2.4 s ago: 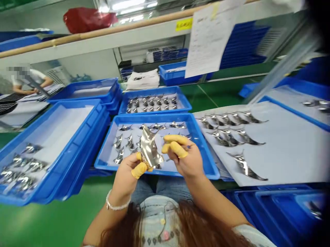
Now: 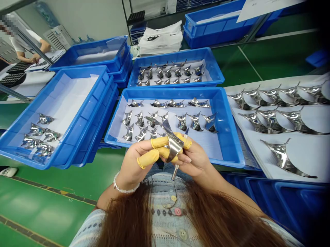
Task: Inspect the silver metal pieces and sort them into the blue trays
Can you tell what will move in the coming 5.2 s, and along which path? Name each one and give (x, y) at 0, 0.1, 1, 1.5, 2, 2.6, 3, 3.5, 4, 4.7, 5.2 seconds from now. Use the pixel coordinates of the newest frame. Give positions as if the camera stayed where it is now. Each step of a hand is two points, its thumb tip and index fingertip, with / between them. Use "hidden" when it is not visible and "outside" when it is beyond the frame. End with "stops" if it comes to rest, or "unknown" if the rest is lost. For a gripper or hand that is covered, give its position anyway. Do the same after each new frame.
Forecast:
curved silver metal piece: (173, 143) (171, 143) (184, 163) (181, 165) (177, 164) (240, 114) outside (304, 150) (306, 155) stops
curved silver metal piece: hidden hidden (165, 139) (165, 139) (165, 139) (165, 139) (165, 139) (165, 139) (165, 139) (169, 138) (167, 147)
slim metal craft knife: (180, 155) (179, 161) (203, 149) (202, 151) (205, 155) hidden hidden hidden hidden (192, 128) (213, 148)
left hand: (161, 153)/(170, 150) (161, 154)/(169, 155) (168, 182)/(165, 174) (167, 178)/(164, 174) (162, 178)/(162, 176) (156, 144)/(156, 136) (149, 139)/(151, 133) (151, 140)/(152, 134) (154, 140)/(155, 136) (166, 149)/(169, 150) (157, 165)/(158, 167)
right hand: (176, 136)/(173, 146) (178, 136)/(178, 150) (180, 160)/(174, 160) (181, 162)/(173, 163) (186, 167)/(178, 170) (218, 131)/(213, 128) outside/(323, 158) (303, 160)/(294, 159) (181, 136)/(179, 134) (168, 124)/(166, 125) (183, 148)/(176, 150)

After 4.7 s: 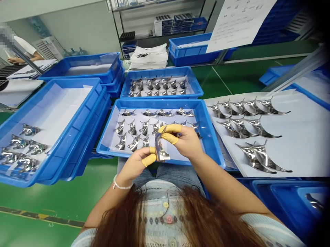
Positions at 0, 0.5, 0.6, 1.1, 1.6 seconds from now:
curved silver metal piece: (160, 146) (159, 154) (159, 152) (159, 150) (161, 158)
slim metal craft knife: (178, 136) (193, 153) (191, 155) (171, 160) (179, 159)
left hand: (157, 156)/(160, 157) (149, 171)/(151, 174) (152, 170)/(152, 172) (150, 167)/(158, 164) (152, 178)/(152, 173)
right hand: (158, 134)/(156, 134) (171, 154)/(166, 156) (169, 158)/(164, 159) (165, 150)/(166, 160) (163, 166)/(159, 168)

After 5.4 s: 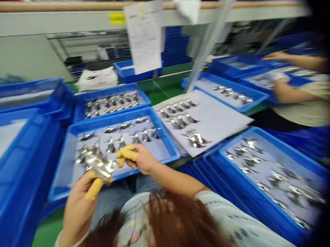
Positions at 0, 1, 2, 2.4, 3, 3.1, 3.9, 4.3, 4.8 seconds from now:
curved silver metal piece: hidden (104, 168) (100, 175) (108, 181) (103, 184) (96, 184) (84, 179) (92, 179) (101, 172)
slim metal craft knife: hidden (128, 169) (132, 166) hidden hidden hidden (132, 172) (123, 177) (138, 166)
right hand: (119, 154)/(116, 160) (118, 164)/(124, 171) (118, 179)/(124, 180) (119, 185)/(125, 188) (119, 190)/(122, 190) (120, 189)/(119, 192) (118, 183)/(115, 186) (114, 182)/(114, 183) (120, 175)/(122, 176)

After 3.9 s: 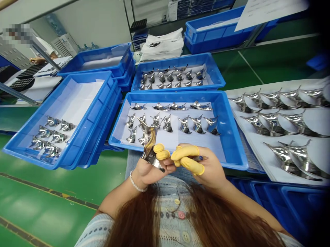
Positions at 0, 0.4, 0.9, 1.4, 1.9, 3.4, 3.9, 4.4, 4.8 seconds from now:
curved silver metal piece: (150, 142) (154, 146) (179, 148) (183, 155) (182, 157) (205, 65) (201, 66) (198, 67) (196, 67)
slim metal craft knife: (199, 158) (177, 156) (212, 156) (216, 162) (218, 167) hidden hidden hidden hidden
left hand: (157, 143)/(154, 157) (156, 141)/(152, 147) (168, 168)/(165, 166) (169, 171)/(169, 167) (167, 167)/(166, 164) (122, 129)/(118, 125) (133, 121)/(130, 110) unknown
right hand: (178, 161)/(171, 161) (168, 157)/(165, 157) (186, 155)/(181, 156) (187, 161)/(184, 162) (187, 165)/(182, 163) (202, 67)/(206, 66) unknown

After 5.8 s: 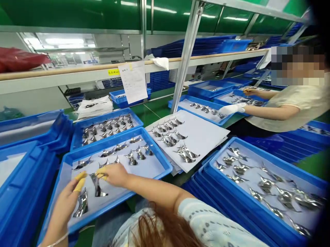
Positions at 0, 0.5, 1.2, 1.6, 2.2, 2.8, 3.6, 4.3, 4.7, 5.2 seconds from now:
curved silver metal piece: (97, 184) (114, 173) (116, 176) (117, 174) (119, 180) (83, 191) (77, 194) (108, 194) (110, 194) (107, 194)
slim metal craft knife: hidden (139, 161) (132, 168) (127, 181) hidden hidden (94, 171) (99, 181) (105, 176) (104, 177)
right hand: (103, 164)/(103, 161) (126, 160)/(124, 156) (120, 175)/(120, 178) (121, 171)/(127, 177) (119, 184)/(121, 188) (96, 187)/(98, 192) (98, 165)/(85, 174) (112, 198)/(112, 190) (108, 199)/(112, 189) (106, 199)/(113, 191)

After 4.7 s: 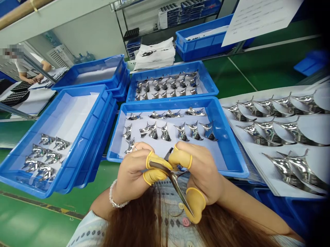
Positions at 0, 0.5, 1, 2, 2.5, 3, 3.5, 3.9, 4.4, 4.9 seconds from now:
curved silver metal piece: (174, 180) (168, 175) (169, 174) (125, 147) (60, 130) (53, 133) (53, 129) stops
curved silver metal piece: (130, 145) (130, 145) (130, 145) (130, 145) (130, 145) (130, 145) (130, 145) (130, 145) (135, 144) (162, 139)
slim metal craft knife: (170, 154) (167, 153) (167, 154) hidden hidden hidden hidden hidden hidden (189, 134)
left hand: (171, 182)/(168, 176) (166, 174)/(165, 172) (166, 175)/(165, 171) (111, 150)/(112, 150) (54, 125)/(54, 124) (52, 130)/(48, 130) (49, 125)/(47, 130) (61, 122)/(63, 120) (128, 149)/(125, 138) (161, 157)/(161, 155)
right hand: (184, 203)/(174, 171) (178, 196)/(174, 173) (179, 193)/(176, 173) (142, 159)/(147, 159) unknown

